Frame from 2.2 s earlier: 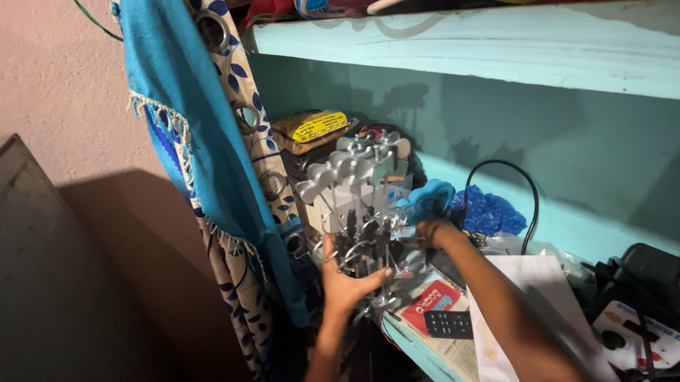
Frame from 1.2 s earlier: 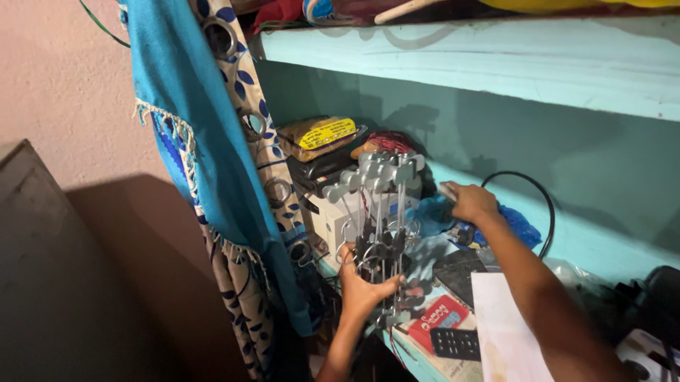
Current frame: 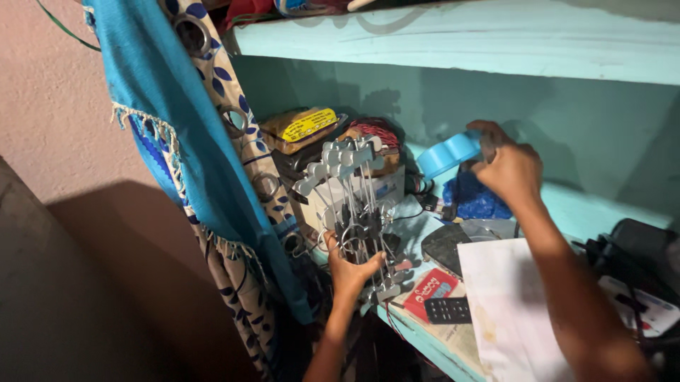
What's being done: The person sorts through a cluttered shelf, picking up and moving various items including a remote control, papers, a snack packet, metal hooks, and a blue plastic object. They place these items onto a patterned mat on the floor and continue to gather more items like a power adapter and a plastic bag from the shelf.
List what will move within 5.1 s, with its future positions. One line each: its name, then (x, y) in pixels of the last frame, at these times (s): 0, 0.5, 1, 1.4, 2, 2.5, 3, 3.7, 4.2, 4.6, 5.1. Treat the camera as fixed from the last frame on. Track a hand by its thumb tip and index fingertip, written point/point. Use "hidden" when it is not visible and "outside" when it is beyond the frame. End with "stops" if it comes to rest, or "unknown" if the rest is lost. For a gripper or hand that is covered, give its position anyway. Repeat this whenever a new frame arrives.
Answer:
bunch of metal clip hangers: (354, 218) (373, 227) (413, 224) (510, 275) hidden hidden hidden hidden hidden hidden hidden
blue plastic holder: (449, 155) (493, 202) outside hidden hidden hidden hidden hidden hidden hidden hidden
small flat metal pieces: (487, 149) (536, 209) outside hidden hidden hidden hidden hidden hidden hidden hidden
left hand: (383, 252)/(345, 228) (400, 259)/(364, 239) (465, 295)/(403, 263) outside/(520, 351) unknown
right hand: (468, 161)/(476, 127) (533, 210)/(522, 170) outside unknown

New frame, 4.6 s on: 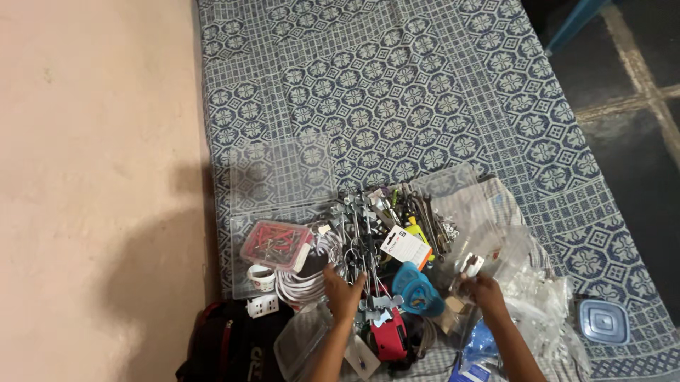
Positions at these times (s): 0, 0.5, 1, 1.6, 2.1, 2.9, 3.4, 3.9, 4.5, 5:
small flat metal pieces: (469, 270) (471, 253) (446, 253) hidden hidden hidden hidden hidden hidden hidden
left hand: (366, 275)/(331, 264) (383, 269)/(370, 251) (393, 286)/(383, 256) (356, 315)/(333, 274) outside unknown
right hand: (462, 277)/(461, 278) (469, 249)/(473, 252) (469, 260)/(480, 235) (397, 276)/(400, 243) outside unknown

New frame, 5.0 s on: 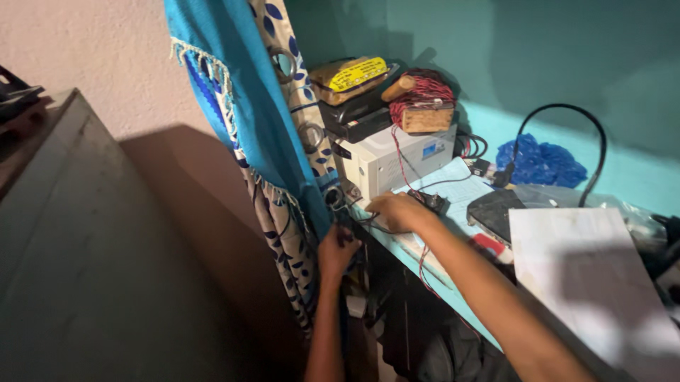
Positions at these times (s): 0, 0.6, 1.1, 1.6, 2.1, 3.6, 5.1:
black power adapter with cable: (427, 203) (419, 210) (416, 220) (399, 220) (376, 228) (375, 210) (393, 220)
left hand: (358, 242)/(344, 234) (317, 220)/(321, 221) (427, 201)/(380, 167) (408, 172)/(401, 186) (385, 181)/(379, 193) (372, 197)/(363, 184) (409, 210)/(407, 215)
right hand: (390, 219)/(369, 211) (393, 168)/(386, 167) (413, 161)/(404, 152) (426, 161)/(423, 153) (464, 163)/(469, 165) (385, 183)/(385, 197) (407, 198)/(404, 203)

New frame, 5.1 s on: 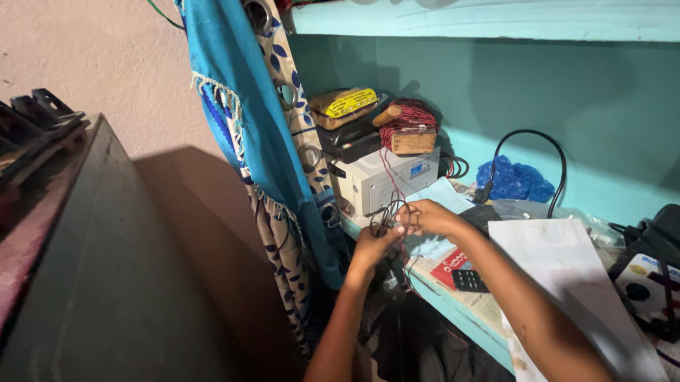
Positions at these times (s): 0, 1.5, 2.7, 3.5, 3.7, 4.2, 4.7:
black power adapter with cable: (387, 239) (354, 260) (361, 269) (386, 250) (416, 245) (439, 249) (472, 273)
light blue printed papers: (438, 207) (427, 204) (431, 183) (483, 214) (492, 213) (492, 232) (512, 225)
left hand: (400, 229)/(398, 234) (361, 223)/(362, 234) (364, 230)/(367, 243) (390, 217)/(387, 230) (426, 225)/(407, 224) (441, 222)/(422, 219) (481, 235)/(469, 238)
right hand: (398, 217)/(395, 223) (431, 229)/(419, 214) (453, 160)/(459, 144) (528, 189)/(539, 182) (535, 188)/(549, 183) (532, 215)/(547, 207) (550, 217)/(571, 211)

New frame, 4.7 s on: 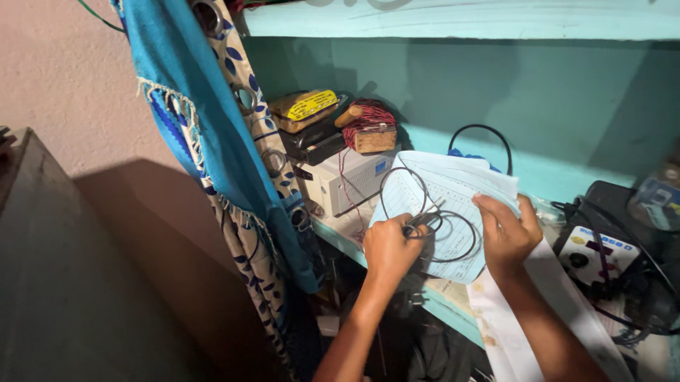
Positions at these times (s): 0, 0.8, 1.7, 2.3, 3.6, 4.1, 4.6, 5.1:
black power adapter with cable: (416, 260) (478, 315) outside hidden outside outside outside outside
light blue printed papers: (444, 212) (563, 248) outside hidden hidden hidden hidden hidden
left hand: (420, 225)/(411, 228) (493, 268)/(481, 266) outside unknown
right hand: (476, 202)/(490, 194) (619, 279)/(608, 266) outside unknown

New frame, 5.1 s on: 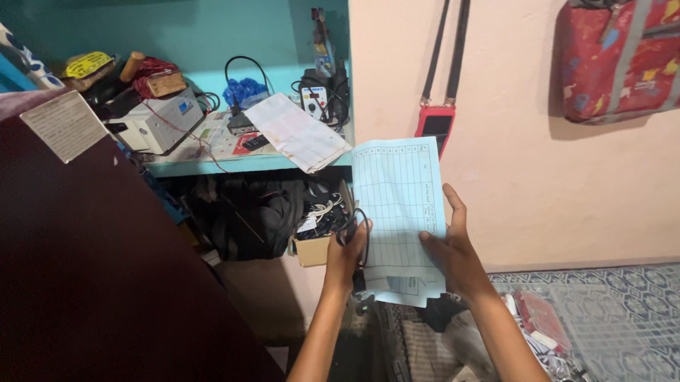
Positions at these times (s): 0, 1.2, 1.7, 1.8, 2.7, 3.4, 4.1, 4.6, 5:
black power adapter with cable: (356, 260) (346, 258) (319, 243) (311, 232) (273, 177) (273, 177) (273, 180) (245, 223) (217, 232)
light blue printed papers: (399, 221) (389, 218) (379, 189) (368, 177) (291, 125) (282, 140) (242, 124) (204, 200) (190, 211)
stained white paper sheet: (296, 133) (296, 133) (296, 133) (296, 133) (296, 133) (285, 130) (245, 100) (211, 191) (202, 209)
left hand: (368, 222)/(365, 236) (354, 229)/(354, 238) (315, 202)/(318, 213) (305, 191)/(307, 203) (267, 157)/(268, 169) (279, 158)/(277, 171) (274, 164)/(270, 173) (244, 218)/(240, 227) (221, 226)/(217, 236)
right hand: (424, 235)/(446, 192) (399, 245)/(412, 217) (390, 215)/(401, 196) (380, 203)/(390, 186) (312, 134)/(313, 120) (299, 144)/(305, 133) (283, 144)/(264, 129) (226, 202)/(225, 204) (211, 221)/(209, 218)

